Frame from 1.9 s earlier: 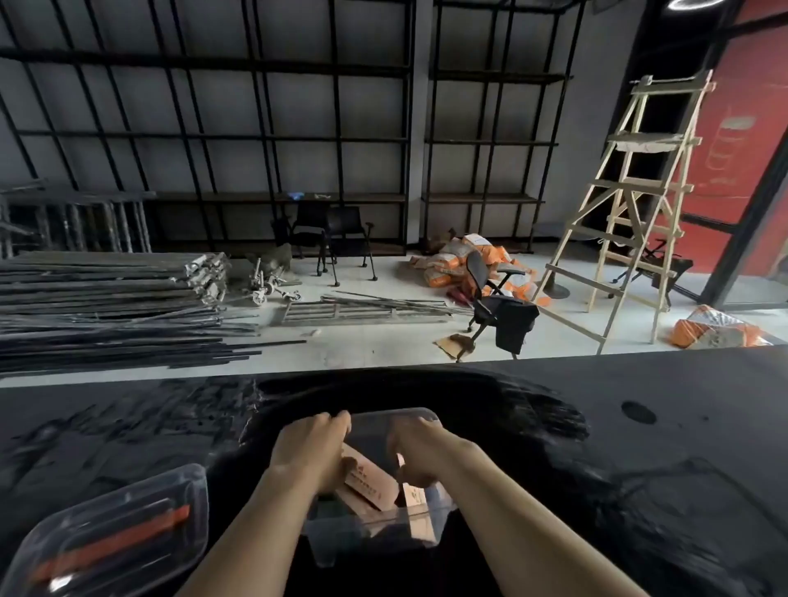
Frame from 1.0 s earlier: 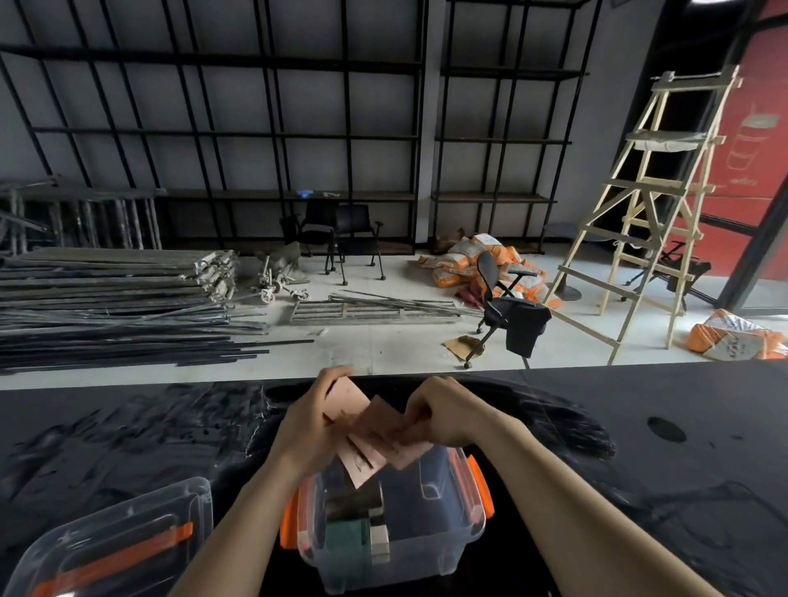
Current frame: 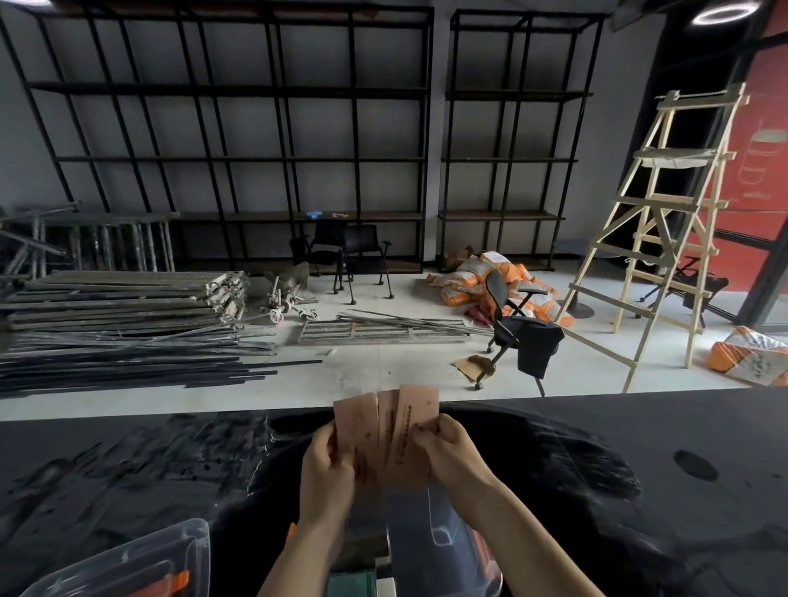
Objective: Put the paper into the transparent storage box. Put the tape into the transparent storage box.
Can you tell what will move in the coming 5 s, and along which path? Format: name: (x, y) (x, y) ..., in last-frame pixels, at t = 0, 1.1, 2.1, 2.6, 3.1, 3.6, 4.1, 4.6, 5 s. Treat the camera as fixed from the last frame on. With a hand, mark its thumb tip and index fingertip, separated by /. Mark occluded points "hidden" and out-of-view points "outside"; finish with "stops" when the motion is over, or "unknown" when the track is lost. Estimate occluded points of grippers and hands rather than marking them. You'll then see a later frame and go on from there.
stack of brown paper cards: (387, 436) (379, 442) (389, 435) (398, 433) (409, 502) (442, 541) (448, 554) (464, 542) (460, 547)
transparent storage box with orange latches: (404, 548) (404, 548) (404, 548) (404, 548) (404, 548) (393, 553) (407, 531) stops
left hand: (350, 444)/(354, 421) (374, 419)/(375, 395) (344, 409)/(338, 411) (352, 396)/(374, 418) (400, 488)/(392, 477) (433, 522)/(450, 526) (435, 555)/(411, 536) (433, 544)/(419, 523) (428, 559)/(453, 529)
right hand: (414, 435)/(409, 433) (368, 491)/(381, 441) (403, 438)/(403, 430) (408, 432)/(413, 432) (438, 481)/(447, 443) (468, 464)/(460, 448) (497, 562)/(512, 521) stops

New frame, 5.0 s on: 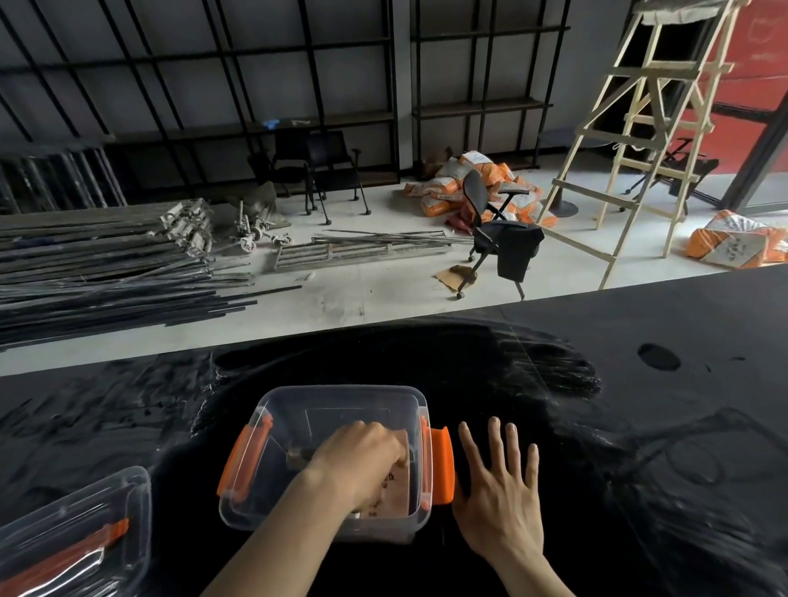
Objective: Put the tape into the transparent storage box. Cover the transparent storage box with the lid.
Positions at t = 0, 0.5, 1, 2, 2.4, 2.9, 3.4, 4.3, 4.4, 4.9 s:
stack of brown paper cards: (392, 478) (391, 481) (367, 475) stops
transparent storage box with orange latches: (332, 463) (332, 463) (332, 463) (323, 476) (326, 476) (333, 469) (322, 473) stops
transparent lid with orange handle: (69, 547) (69, 547) (69, 547) (69, 547) (69, 547) (69, 547) (69, 547) (28, 471) (66, 410) (309, 412)
small white tape roll: (325, 518) (325, 518) (325, 518) (317, 497) (317, 490) (291, 496) stops
green tape roll: (296, 512) (296, 512) (296, 512) (285, 500) (286, 504) (284, 526) stops
clear brownish tape roll: (300, 458) (300, 458) (343, 464) (293, 441) stops
left hand: (372, 482)/(400, 449) (362, 488)/(403, 463) (345, 434)/(364, 427) (255, 432)/(251, 401) (251, 439)/(251, 411) (247, 435)/(253, 411) (111, 448)/(122, 428) outside outside (197, 400)/(193, 395)
right hand: (449, 470)/(468, 428) (447, 478)/(468, 431) (451, 367)/(440, 364) (320, 470)/(321, 484) (304, 475)/(309, 472) (293, 474)/(292, 453) (141, 412)/(131, 411) (136, 410)/(145, 402) (181, 364)/(180, 345) (386, 356)/(396, 364)

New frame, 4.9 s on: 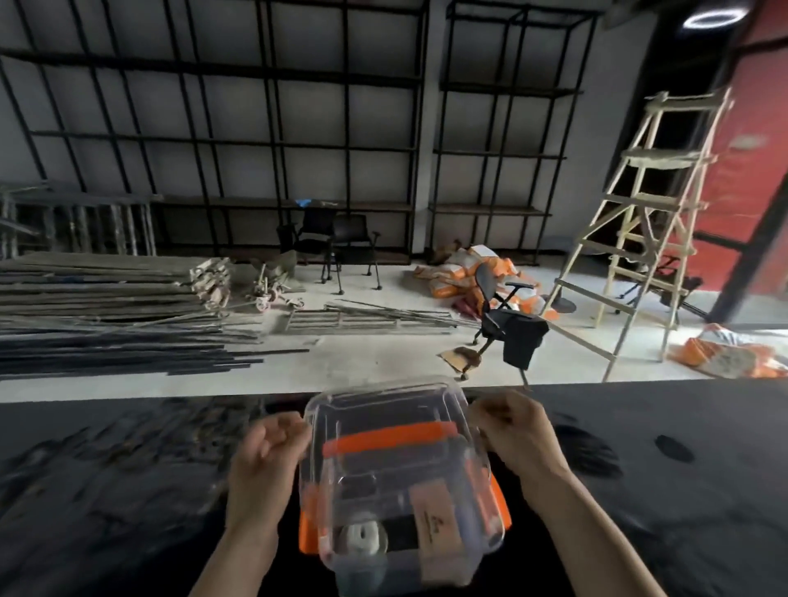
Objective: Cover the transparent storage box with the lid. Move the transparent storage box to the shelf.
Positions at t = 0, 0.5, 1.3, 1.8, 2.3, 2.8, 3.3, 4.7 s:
transparent storage box with orange latches: (403, 517) (403, 517) (405, 517) (406, 510) (505, 487) outside hidden hidden
transparent lid with orange handle: (392, 453) (403, 489) (402, 485) (401, 483) (493, 460) outside hidden hidden
left hand: (313, 429)/(306, 426) (347, 477)/(328, 465) (342, 475)/(338, 493) (344, 463)/(319, 447) (465, 443)/(430, 412) (773, 566)/(720, 495) outside unknown
right hand: (463, 410)/(470, 418) (467, 473)/(479, 448) (473, 464)/(476, 487) (469, 450)/(468, 451) (568, 448)/(570, 441) outside unknown

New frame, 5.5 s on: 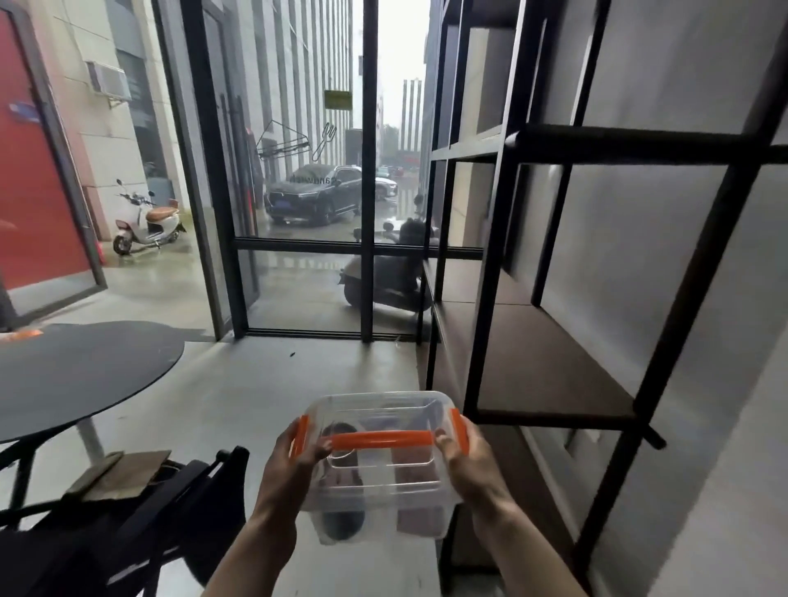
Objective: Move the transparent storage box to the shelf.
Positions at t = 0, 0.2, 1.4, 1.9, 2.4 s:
transparent storage box with orange latches: (380, 471) (358, 402) (443, 269) (488, 289) (484, 312)
transparent lid with orange handle: (380, 443) (357, 383) (447, 263) (492, 286) (488, 310)
left hand: (333, 435)/(309, 412) (323, 376)/(306, 365) (434, 256)/(432, 253) (483, 271)/(491, 280) (479, 306)/(485, 291)
right hand: (441, 428)/(457, 409) (402, 370)/(415, 359) (466, 263)/(478, 264) (506, 294)/(516, 296) (499, 319)/(512, 329)

